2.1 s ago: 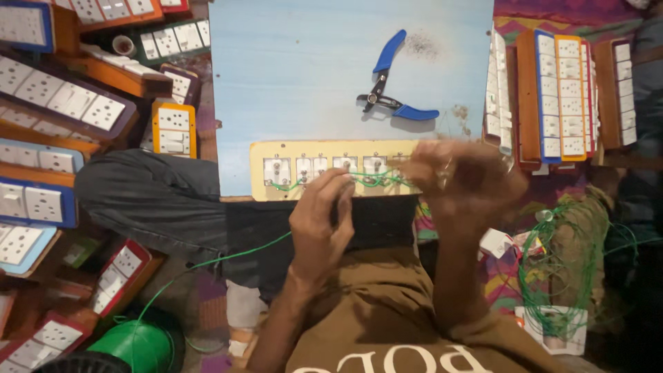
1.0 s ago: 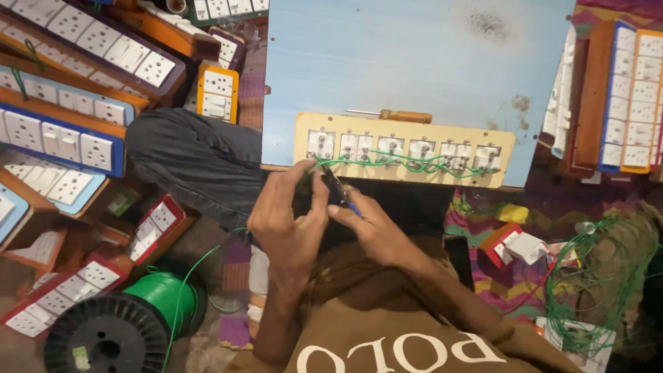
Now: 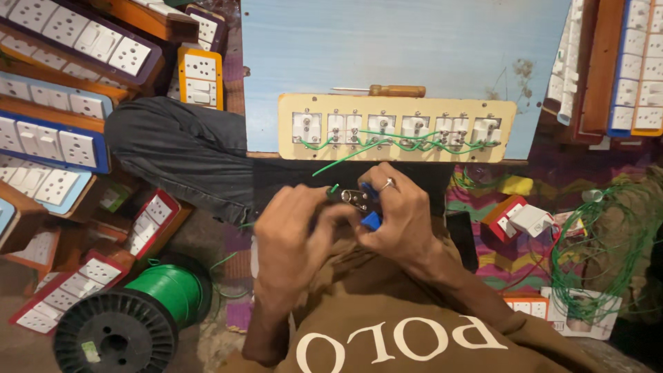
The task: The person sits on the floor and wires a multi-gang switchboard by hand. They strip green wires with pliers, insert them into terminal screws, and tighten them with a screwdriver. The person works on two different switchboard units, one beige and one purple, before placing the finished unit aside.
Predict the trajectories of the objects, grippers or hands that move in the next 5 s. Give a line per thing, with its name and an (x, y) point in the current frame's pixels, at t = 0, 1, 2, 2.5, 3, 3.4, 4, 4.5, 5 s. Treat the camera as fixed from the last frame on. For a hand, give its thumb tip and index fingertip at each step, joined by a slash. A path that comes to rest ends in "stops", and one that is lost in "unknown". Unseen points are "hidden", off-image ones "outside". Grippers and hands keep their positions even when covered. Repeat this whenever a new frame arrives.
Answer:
blue-handled wire stripper pliers: (360, 202) (435, 178) (395, 65) stops
amber-handled screwdriver: (383, 90) (383, 90) (400, 92) (347, 117) (338, 138) (416, 130) (341, 127) (384, 122) (462, 125)
green wire running from the spool: (247, 226) (277, 196) (240, 206) (237, 206) (237, 201) (238, 203) (237, 205) (236, 208) (239, 199)
left hand: (331, 211)/(319, 203) (398, 159)/(379, 152) (332, 140)/(305, 129) (329, 138)/(301, 133) (319, 147)/(301, 122) (334, 129)/(303, 132) (329, 142)/(300, 142) (329, 155)/(299, 140) (339, 122)/(303, 130)
right hand: (346, 206)/(363, 185) (419, 179)/(436, 145) (398, 79)/(408, 69) (349, 109)/(345, 92) (327, 161)/(303, 147) (439, 99)/(443, 77) (357, 110)/(353, 103) (336, 174)/(314, 173) (416, 141)/(403, 113)

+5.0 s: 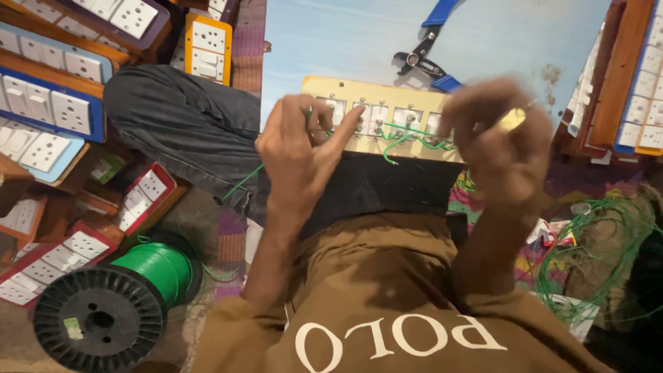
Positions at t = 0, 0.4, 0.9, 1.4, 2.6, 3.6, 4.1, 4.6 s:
amber-handled screwdriver: (495, 126) (387, 168) (375, 162) (377, 163) (375, 108) (361, 140) (323, 132) (343, 149)
green wire running from the spool: (245, 181) (234, 200) (237, 201) (240, 199) (241, 193) (242, 192) (245, 194) hidden
left hand: (356, 111)/(319, 115) (293, 146)/(294, 146) (317, 142)/(310, 135) (320, 149)/(322, 133) (309, 139)/(310, 119) (314, 134)/(311, 113) (311, 133)/(302, 122) (340, 156)/(302, 118)
right hand: (442, 139)/(431, 107) (355, 142)/(361, 136) (350, 132)/(357, 125) (350, 130)/(356, 125) (350, 114)/(363, 77) (308, 150)/(299, 136) (288, 154)/(279, 133) (308, 153)/(285, 140)

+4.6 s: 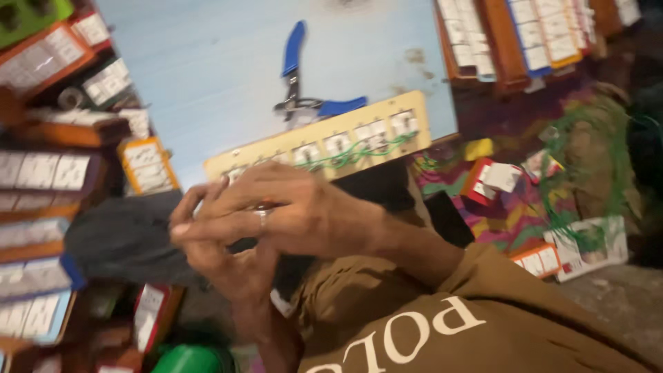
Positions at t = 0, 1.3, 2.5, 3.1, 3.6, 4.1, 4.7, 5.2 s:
blue-handled wire stripper pliers: (295, 95) (295, 95) (295, 95) (430, 164) (433, 197) (422, 181) (427, 189) (311, 94)
amber-handled screwdriver: (264, 207) hidden (290, 88) stops
green wire running from the spool: hidden (329, 254) (294, 253) (301, 253) (284, 268) (285, 274) stops
cut length of green wire: hidden hidden hidden hidden hidden (282, 254) (280, 262) (285, 270)
left hand: (273, 210)/(222, 197) (322, 263)/(324, 213) (355, 154)/(357, 141) (370, 158)/(370, 150) (384, 173)/(389, 160) (391, 180)/(389, 172) (391, 187)/(365, 213) (359, 178)/(356, 158)
right hand: (232, 227)/(193, 232) (361, 332)/(358, 320) (321, 69)/outside (457, 140)/(425, 141) (422, 211)/(414, 189) (412, 195)/(415, 157) (406, 182)/(410, 168) (288, 97)/(282, 68)

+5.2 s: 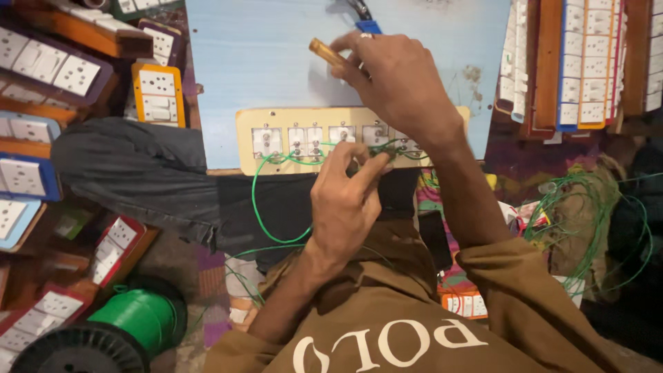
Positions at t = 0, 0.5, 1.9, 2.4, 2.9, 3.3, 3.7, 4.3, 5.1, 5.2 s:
amber-handled screwdriver: (340, 62) (448, 72) (477, 153) (440, 154) (445, 158) (450, 158) (451, 154) (412, 125) (358, 86) (354, 95)
cut length of green wire: (280, 241) (283, 232) (286, 233) (293, 233) (294, 233) (293, 234) (294, 234) (280, 228) stops
left hand: (379, 174)/(385, 153) (379, 173)/(389, 148) (410, 161)/(406, 125) (411, 158)/(410, 145) (414, 156)/(412, 144) (413, 154)/(413, 138) (413, 154)/(412, 138) (452, 167)/(444, 148) (365, 241)/(362, 232) (348, 240)/(347, 229)
right hand: (335, 70)/(338, 39) (448, 68)/(435, 60) (444, 144)/(537, 152) (465, 159)/(476, 151) (469, 170)/(478, 164) (450, 166)/(460, 153) (411, 119)/(416, 111) (484, 161)/(477, 145) (362, 160)/(370, 115) (323, 240)/(305, 189)

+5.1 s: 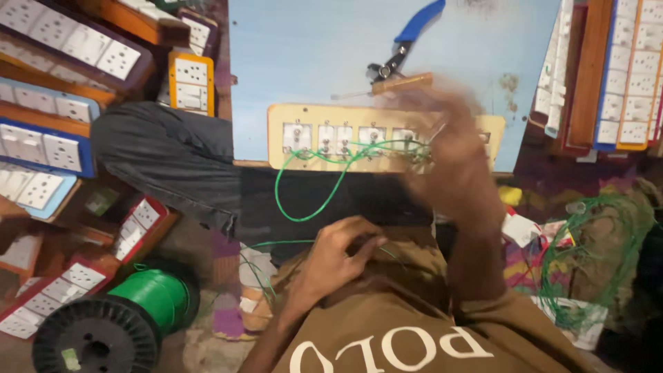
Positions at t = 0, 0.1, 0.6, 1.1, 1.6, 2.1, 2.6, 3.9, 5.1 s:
beige-backed switchboard panel with light blue front: (385, 139) (385, 139) (348, 264) (263, 220) (346, 227) (290, 239) (509, 170) (419, 135) (384, 171)
orange wooden switchboard box: hidden hidden (378, 140) (378, 140) (378, 140) (378, 140) (378, 140) (378, 140) (354, 133)
cut length of green wire: (297, 220) (297, 220) (412, 337) (377, 332) (363, 307) (303, 314) (464, 166) hidden hidden
left hand: (382, 243)/(379, 235) (365, 241)/(364, 230) (378, 262)/(386, 215) (280, 199)/(351, 221) (279, 266)/(385, 249) (259, 254)/(359, 180) (251, 225)/(313, 139) (384, 156)/(384, 146) (275, 165)/(302, 145)
right hand: (388, 163)/(401, 118) (342, 239)/(329, 186) (412, 342)/(405, 348) (446, 360)/(435, 371) (423, 354)/(442, 343) outside (435, 236)/(499, 206) (420, 191)/(467, 157) (424, 185)/(441, 169)

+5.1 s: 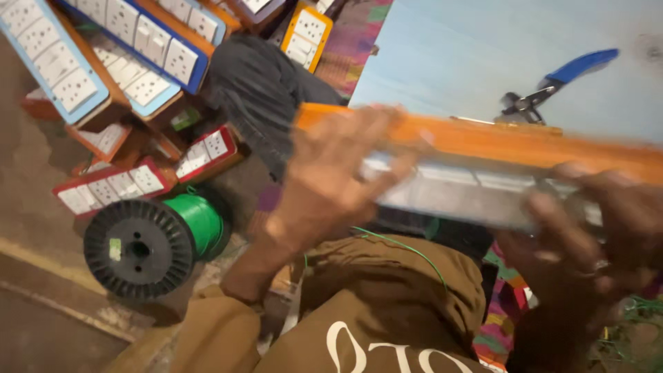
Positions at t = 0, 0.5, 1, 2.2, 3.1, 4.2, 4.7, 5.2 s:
blue-handled wire stripper pliers: (537, 99) (537, 99) (537, 99) (537, 99) (537, 99) (537, 99) (537, 99) outside
purple switchboard: hidden hidden hidden (472, 147) (470, 166) stops
green wire running from the spool: (399, 245) (399, 245) (399, 245) (399, 245) (399, 245) (399, 245) (353, 230) (357, 217)
right hand: (503, 222)/(545, 215) (618, 226)/(646, 229) (653, 170)/outside (540, 185)/(554, 160) (616, 260)/(641, 247) (607, 191)/(585, 179) unknown

